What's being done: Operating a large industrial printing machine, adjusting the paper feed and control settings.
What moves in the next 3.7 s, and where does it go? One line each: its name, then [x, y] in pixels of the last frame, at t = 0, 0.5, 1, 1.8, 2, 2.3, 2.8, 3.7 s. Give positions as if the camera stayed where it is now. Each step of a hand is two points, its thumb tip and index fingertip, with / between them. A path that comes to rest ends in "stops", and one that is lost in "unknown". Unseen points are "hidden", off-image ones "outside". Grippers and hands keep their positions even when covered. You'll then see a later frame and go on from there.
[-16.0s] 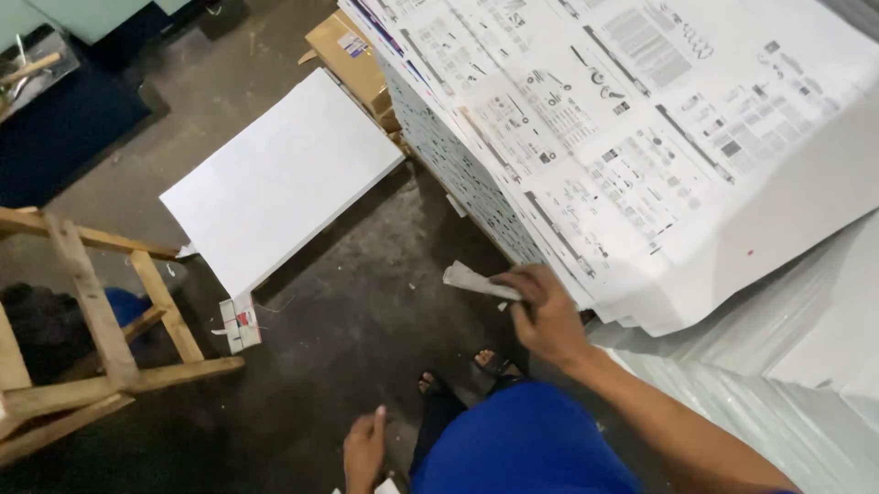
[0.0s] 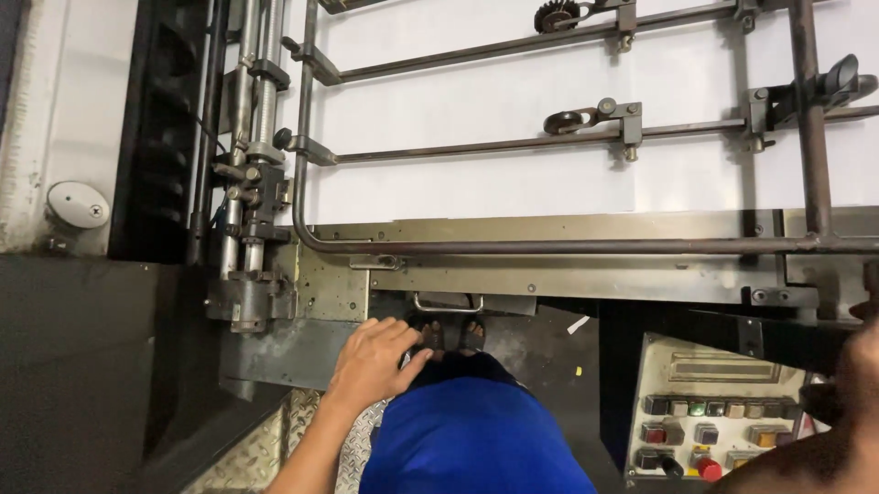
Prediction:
left hand: [427, 352]/[412, 344] [419, 341]/[406, 341] [402, 344]/[397, 338] [421, 325]/[412, 295] [423, 307]/[410, 286] [428, 303]/[409, 283] [428, 306]/[409, 277] [429, 308]/[416, 279]

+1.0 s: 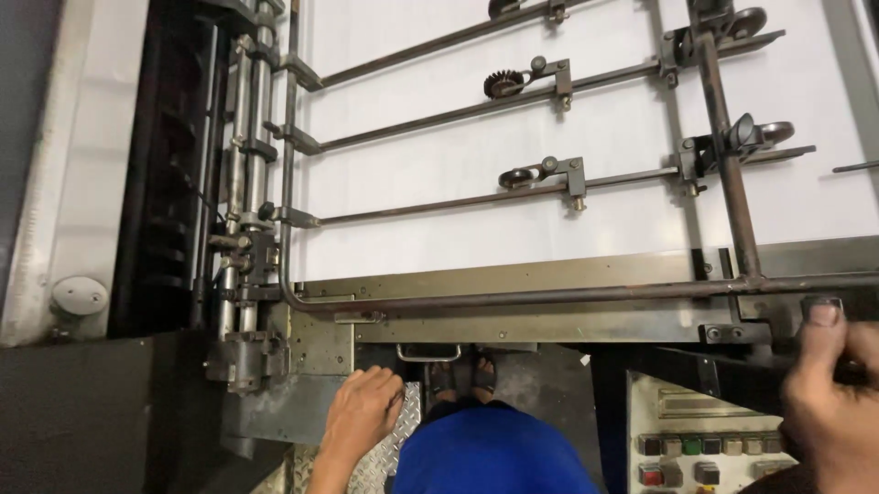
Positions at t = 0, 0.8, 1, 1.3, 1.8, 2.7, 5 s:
left hand: [397, 400]/[391, 394] [418, 380]/[410, 352] [421, 363]/[409, 343] [426, 359]/[408, 340] [426, 362]/[409, 334] [426, 363]/[415, 335] [423, 376]/[421, 363]
right hand: [825, 342]/[810, 364] [747, 271]/[763, 293] [745, 279]/[759, 299] [758, 283]/[769, 308] [761, 279]/[771, 300] [765, 281]/[773, 306] unknown

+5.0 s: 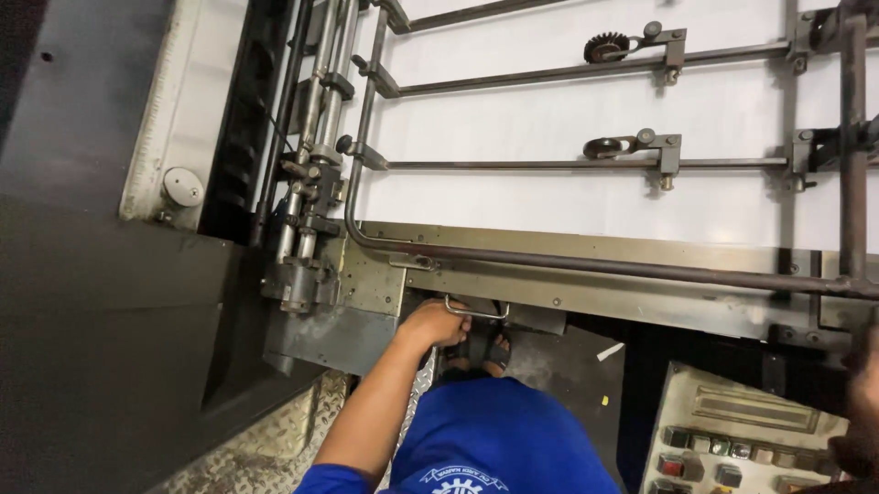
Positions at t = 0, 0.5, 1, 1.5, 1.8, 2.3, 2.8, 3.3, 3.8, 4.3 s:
left hand: [462, 339]/[461, 327] [465, 334]/[459, 313] [453, 307]/[450, 296] [456, 308]/[451, 296] [456, 308]/[449, 296] [455, 306]/[448, 292] [444, 303]/[446, 294] [443, 305]/[441, 300] [457, 317]/[455, 306] [457, 329]/[451, 313]

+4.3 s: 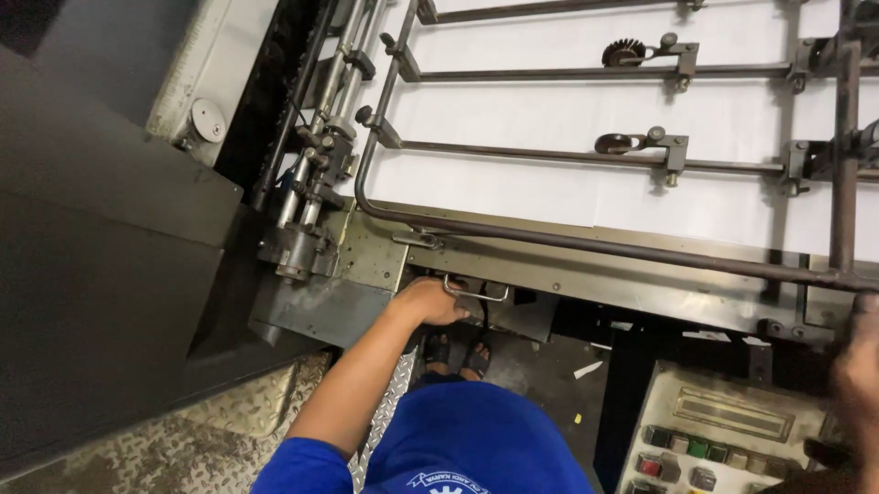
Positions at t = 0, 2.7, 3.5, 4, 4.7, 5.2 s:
left hand: [464, 315]/[457, 298] [480, 320]/[474, 306] [476, 315]/[471, 303] [467, 306]/[463, 292] [459, 298]/[455, 286] [460, 290]/[451, 280]

